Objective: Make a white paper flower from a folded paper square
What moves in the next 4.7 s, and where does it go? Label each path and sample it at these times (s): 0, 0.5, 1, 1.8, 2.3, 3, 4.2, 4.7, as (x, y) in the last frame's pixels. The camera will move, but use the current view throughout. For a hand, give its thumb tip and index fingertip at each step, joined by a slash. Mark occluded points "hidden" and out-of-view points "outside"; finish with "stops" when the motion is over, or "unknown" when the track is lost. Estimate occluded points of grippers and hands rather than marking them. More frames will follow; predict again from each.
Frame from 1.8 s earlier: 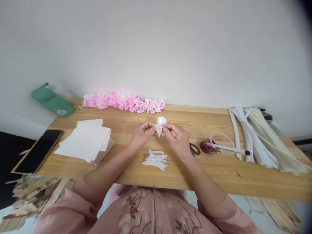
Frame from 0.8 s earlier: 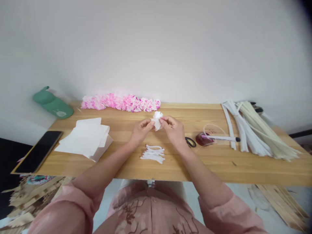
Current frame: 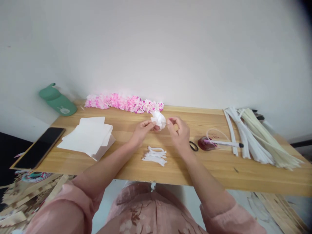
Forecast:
white paper flower: (158, 120) (158, 120) (158, 121) (156, 119) (158, 120) (156, 119) (156, 113) (156, 115)
left hand: (158, 122)/(158, 127) (157, 121)/(155, 127) (162, 126)/(157, 130) (157, 122)/(156, 126) (157, 120)/(156, 128) (159, 123)/(159, 126) (160, 118)/(160, 119) (156, 117)/(155, 121)
right hand: (168, 120)/(167, 121) (165, 121)/(163, 124) (164, 122)/(161, 124) (161, 125)/(161, 126) (164, 122)/(163, 124) (162, 124)/(163, 127) (160, 121)/(163, 122) (164, 120)/(163, 124)

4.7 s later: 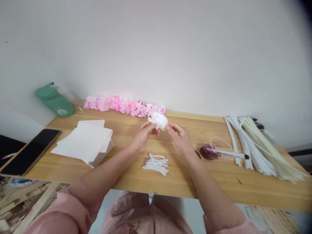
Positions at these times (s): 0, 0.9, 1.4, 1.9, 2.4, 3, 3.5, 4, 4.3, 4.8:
white paper flower: (158, 121) (160, 123) (162, 124) (162, 127) (162, 125) (164, 126) (164, 127) (166, 127) (164, 127) (162, 125)
left hand: (158, 124)/(157, 127) (161, 126)/(159, 132) (163, 129)/(159, 136) (161, 128)/(160, 134) (161, 129)/(159, 134) (162, 131)/(157, 138) (160, 128)/(156, 136) (164, 133)/(161, 139) (159, 126)/(159, 133) (157, 121)/(158, 129)
right hand: (167, 126)/(166, 130) (167, 127)/(168, 130) (167, 129)/(166, 129) (169, 126)/(168, 127) (165, 130)/(165, 131) (168, 127)/(168, 127) (168, 127)/(167, 129) (169, 126)/(170, 129) (177, 122)/(173, 124) (172, 126)/(170, 123)

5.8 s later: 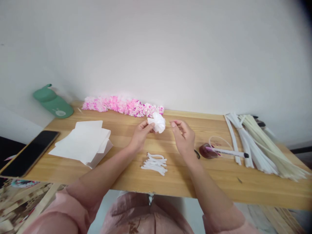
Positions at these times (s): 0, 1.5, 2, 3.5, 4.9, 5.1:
left hand: (156, 123)/(155, 125) (155, 122)/(155, 127) (158, 124)/(159, 126) (158, 124)/(155, 118) (159, 129)/(158, 131) (157, 126)/(155, 128)
right hand: (173, 124)/(170, 124) (163, 130)/(163, 130) (161, 131)/(159, 129) (167, 125)/(167, 126) (164, 129)/(163, 130) (165, 127)/(164, 128)

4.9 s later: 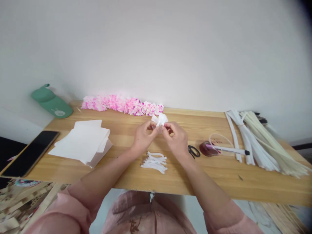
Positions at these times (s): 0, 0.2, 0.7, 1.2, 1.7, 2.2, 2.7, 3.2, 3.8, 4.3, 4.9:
left hand: (158, 127)/(157, 129) (156, 125)/(154, 126) (160, 129)/(157, 125) (156, 124)/(155, 127) (160, 128)/(159, 128) (156, 125)/(156, 128) (156, 123)/(155, 126) (152, 119)/(153, 123) (161, 126)/(157, 120) (155, 123)/(151, 118) (155, 122)/(150, 115)
right hand: (164, 127)/(162, 128) (164, 125)/(163, 126) (164, 126)/(163, 126) (163, 126)/(163, 127) (164, 127)/(162, 127) (163, 126)/(163, 127) (171, 121)/(167, 124) (162, 128)/(163, 127) (166, 124)/(166, 126) (166, 124)/(164, 123) (164, 126)/(164, 129)

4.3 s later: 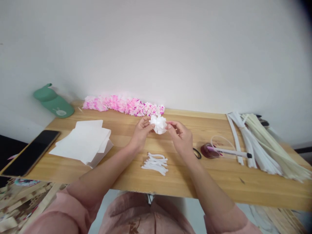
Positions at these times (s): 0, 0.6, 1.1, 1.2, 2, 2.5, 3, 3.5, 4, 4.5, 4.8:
white paper flower: (158, 124) (157, 123) (159, 123) (159, 122) (162, 126) (162, 126) (163, 129) (162, 127) stops
left hand: (157, 124)/(152, 119) (156, 123)/(151, 116) (158, 125)/(152, 116) (157, 125)/(152, 116) (160, 128)/(157, 125) (160, 129)/(157, 129) (161, 128)/(158, 126) (161, 128)/(157, 125) (160, 129)/(159, 127) (160, 129)/(159, 130) (159, 129)/(158, 130)
right hand: (168, 126)/(165, 124) (166, 127)/(165, 130) (165, 128)/(165, 131) (166, 126)/(165, 130) (164, 129)/(163, 126) (164, 128)/(163, 127) (167, 127)/(166, 123) (167, 127)/(166, 125) (165, 129)/(162, 127) (164, 129)/(161, 130) (164, 129)/(161, 130)

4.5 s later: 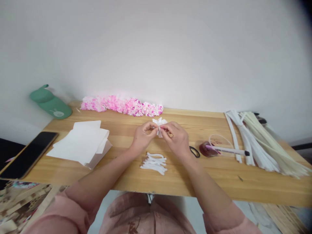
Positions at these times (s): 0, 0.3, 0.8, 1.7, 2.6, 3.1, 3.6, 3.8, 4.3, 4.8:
white paper flower: (159, 125) (160, 126) (160, 124) (160, 124) (161, 125) (160, 124) (161, 119) (162, 120) (165, 121) (159, 124)
left hand: (158, 129)/(158, 129) (158, 129)/(157, 129) (158, 130)/(158, 130) (156, 126)/(154, 128) (153, 123)/(151, 125) (150, 122)/(149, 122) (155, 123)/(153, 125) (156, 125)/(156, 124) (157, 125)/(155, 121) (157, 126)/(156, 125)
right hand: (162, 129)/(160, 129) (162, 129)/(160, 129) (164, 127)/(165, 122) (165, 126)/(167, 120) (174, 121)/(172, 118) (165, 127)/(163, 124) (169, 126)/(167, 122) (166, 126)/(167, 125) (167, 126)/(167, 125) (164, 130)/(164, 128)

